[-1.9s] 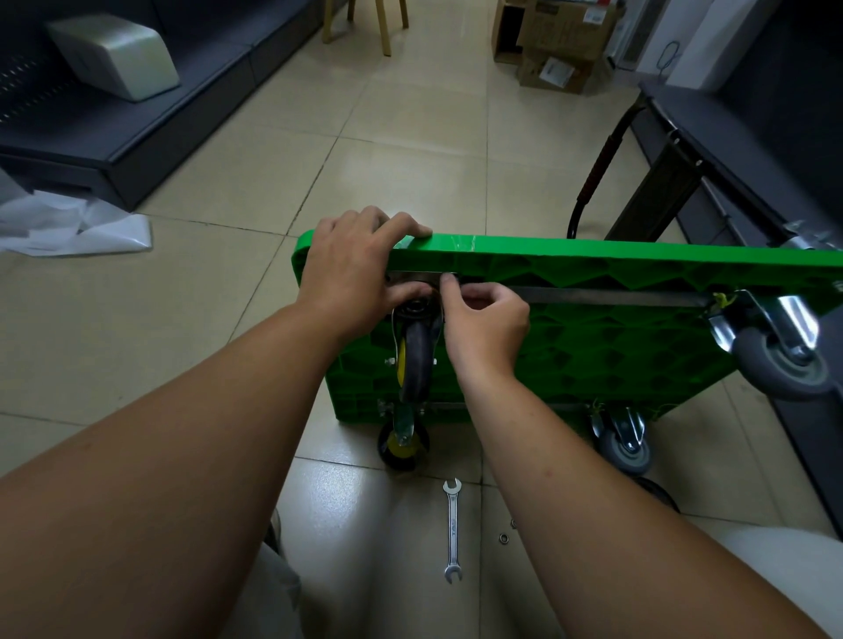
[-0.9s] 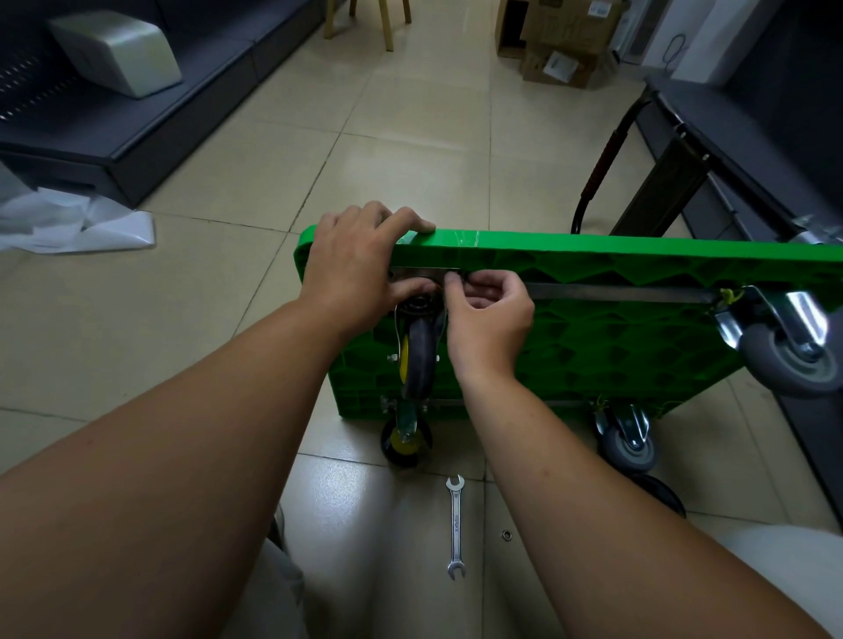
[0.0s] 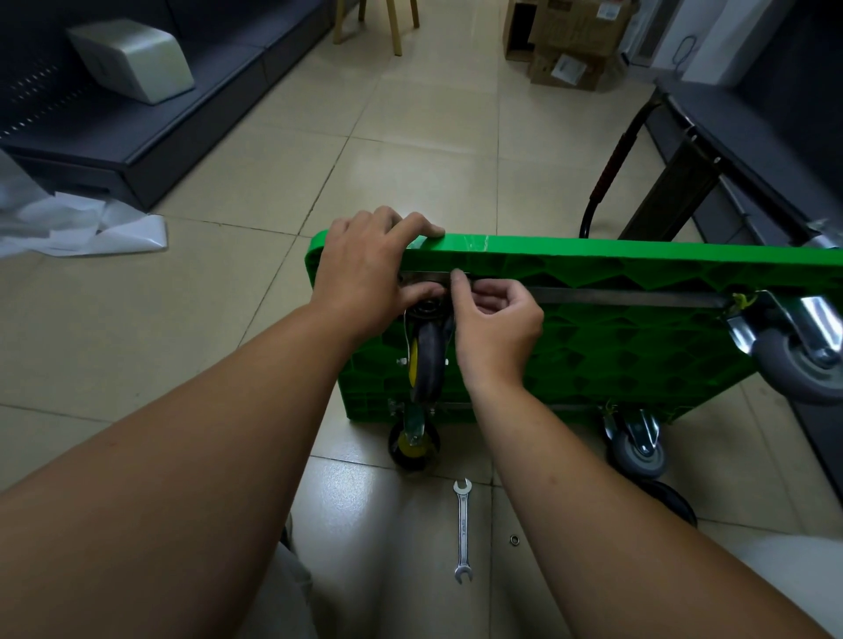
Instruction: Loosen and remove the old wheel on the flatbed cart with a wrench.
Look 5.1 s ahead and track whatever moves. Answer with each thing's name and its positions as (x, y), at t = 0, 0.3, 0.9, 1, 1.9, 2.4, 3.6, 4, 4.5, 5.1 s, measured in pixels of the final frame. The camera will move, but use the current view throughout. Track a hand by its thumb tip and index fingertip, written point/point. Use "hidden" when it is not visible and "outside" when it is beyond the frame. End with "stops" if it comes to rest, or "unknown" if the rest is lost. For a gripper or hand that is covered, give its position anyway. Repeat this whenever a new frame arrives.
silver open-ended wrench: (464, 531) (464, 531) (464, 531) (464, 531) (464, 531) (463, 530) (561, 348) (500, 353) (473, 353) (463, 346)
small metal nut: (468, 282) (467, 282) (507, 399) (522, 439) (491, 528) stops
right hand: (461, 276)/(473, 289) (462, 283)/(476, 285) (505, 413)/(509, 402) (518, 448)/(523, 437) (485, 538)/(492, 530) (444, 565)/(463, 556) (554, 356)/(547, 360) (502, 353)/(502, 362) (473, 352)/(468, 356) (460, 344)/(454, 361)

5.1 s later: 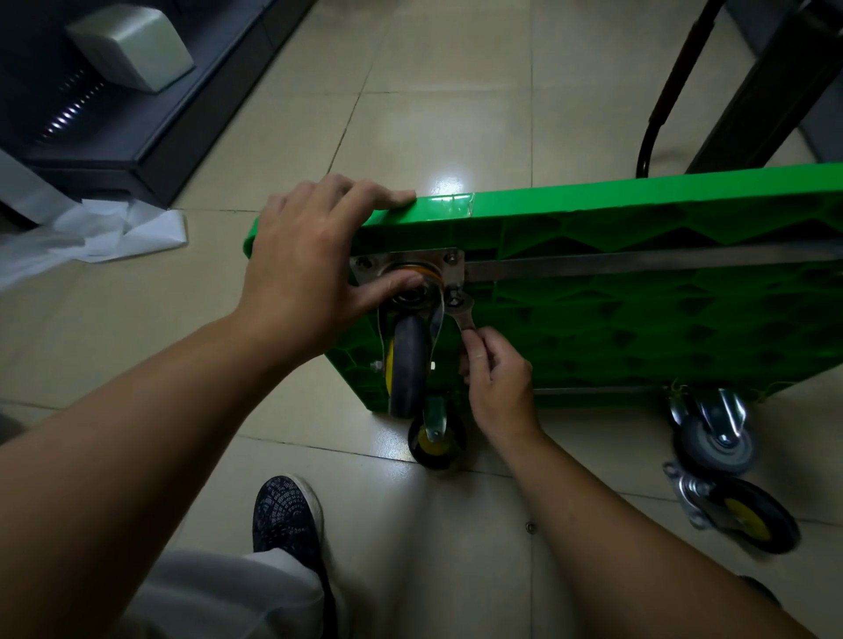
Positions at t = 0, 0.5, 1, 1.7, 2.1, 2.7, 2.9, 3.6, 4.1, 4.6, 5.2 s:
silver open-ended wrench: (472, 337) (468, 336) (485, 333) (511, 322) (525, 311) (557, 393) (510, 360) (474, 344) (522, 328) (530, 278) (511, 352)
small metal nut: (454, 298) (454, 298) (470, 298) stops
left hand: (415, 271)/(393, 198) (414, 272)/(395, 197) (428, 271)/(407, 195) (434, 269)/(408, 193) (433, 276)/(414, 199) stops
right hand: (467, 335)/(460, 357) (459, 330)/(462, 361) (473, 325)/(481, 352) (491, 321)/(520, 327) (495, 309)/(537, 319) (569, 404)/(561, 414) (514, 370)/(503, 384) (474, 342)/(461, 366) (525, 334)/(544, 354) (561, 281)/(569, 295) (516, 359)/(507, 385)

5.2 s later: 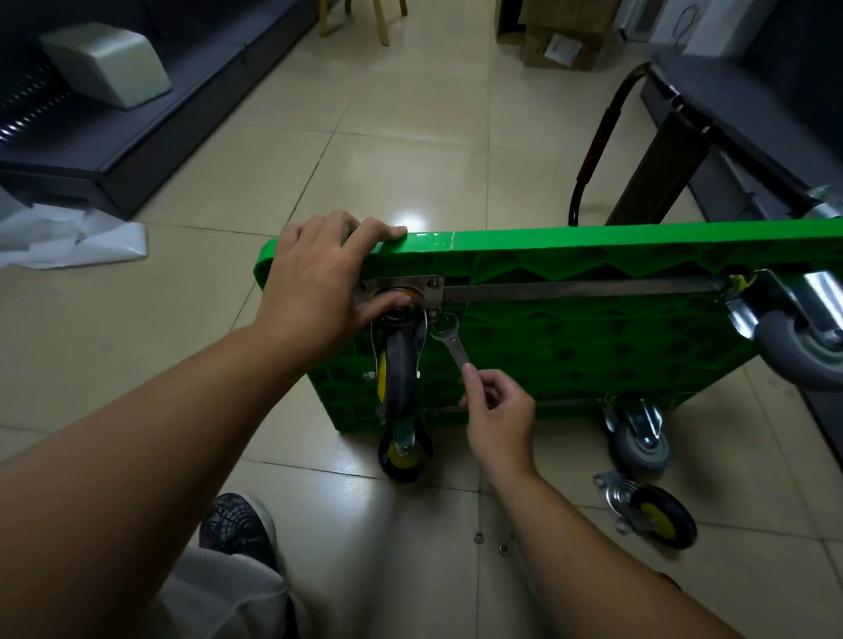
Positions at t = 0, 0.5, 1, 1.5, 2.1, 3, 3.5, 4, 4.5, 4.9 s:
silver open-ended wrench: (465, 365) (432, 356) (437, 353) (479, 302) (477, 362) (435, 352) (479, 301) (515, 336) (444, 355) (435, 351)
right hand: (469, 370)/(461, 393) (432, 361)/(422, 382) (440, 352)/(429, 370) (489, 295)/(508, 297) (477, 368)/(476, 378) (436, 348)/(432, 362) (477, 298)/(506, 288) (515, 345)/(524, 359) (446, 361)/(447, 373) (435, 354)/(432, 367)

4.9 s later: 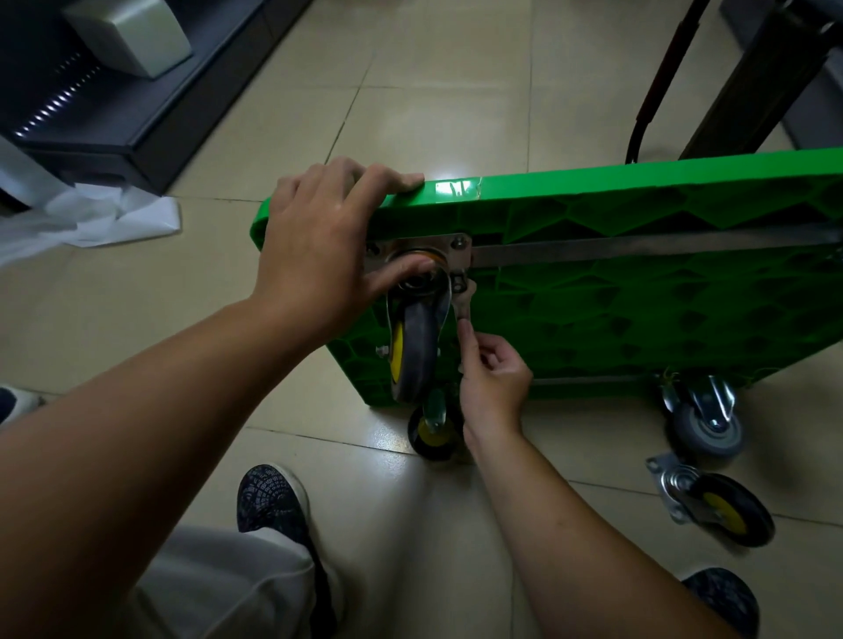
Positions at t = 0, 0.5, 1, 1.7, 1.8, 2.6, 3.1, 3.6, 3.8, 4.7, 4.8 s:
silver open-ended wrench: (464, 324) (511, 301) (519, 268) (476, 326) (472, 327) (515, 284) (501, 261) (498, 351) (474, 330) (513, 281) (513, 273)
right hand: (463, 328)/(460, 342) (506, 303)/(534, 308) (517, 273)/(554, 253) (479, 335)/(484, 346) (473, 333)/(477, 345) (509, 294)/(542, 289) (519, 249)/(532, 242) (500, 359)/(503, 370) (476, 337)/(482, 349) (509, 282)/(547, 276) (506, 270)/(544, 256)

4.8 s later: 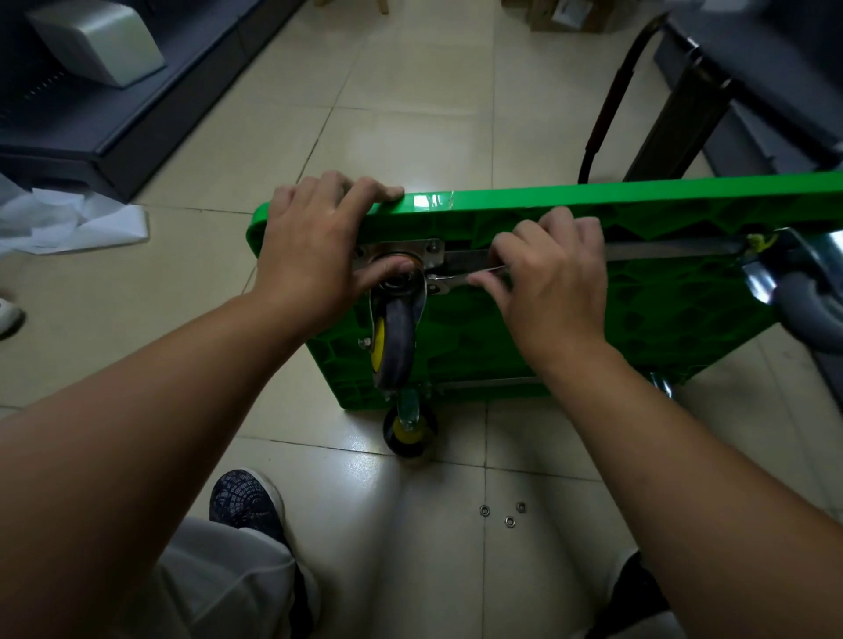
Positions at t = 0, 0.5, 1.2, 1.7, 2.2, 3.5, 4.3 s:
silver open-ended wrench: (479, 274) (548, 327) (433, 326) (459, 320) (476, 271) (444, 323) (477, 268)
right hand: (474, 272)/(505, 260) (525, 323)/(519, 333) (433, 325)/(430, 337) (457, 309)/(464, 325) (475, 271)/(493, 258) (445, 318)/(450, 329) (487, 263)/(499, 257)

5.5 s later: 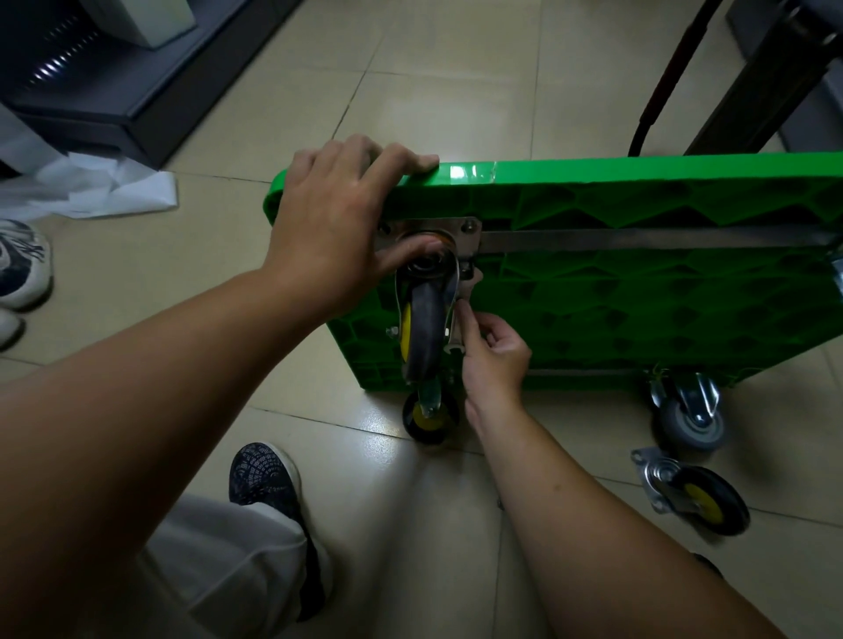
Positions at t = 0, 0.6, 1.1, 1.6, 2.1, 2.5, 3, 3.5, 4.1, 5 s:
silver open-ended wrench: (461, 312) (512, 245) (577, 276) (499, 318) (486, 317) (470, 316) (508, 276) (554, 294) (486, 315) (510, 271)
left hand: (436, 233)/(412, 159) (437, 234)/(417, 156) (439, 232)/(419, 156) (426, 251)/(424, 172) (437, 243)/(426, 162) (438, 238)/(431, 157) (441, 236)/(433, 152) stops
right hand: (461, 309)/(459, 319) (515, 235)/(529, 235) (566, 268)/(573, 275) (495, 318)/(498, 320) (479, 313)/(483, 318) (469, 308)/(473, 317) (500, 269)/(524, 272) (534, 288)/(552, 287) (477, 312)/(486, 316) (501, 268)/(529, 266)

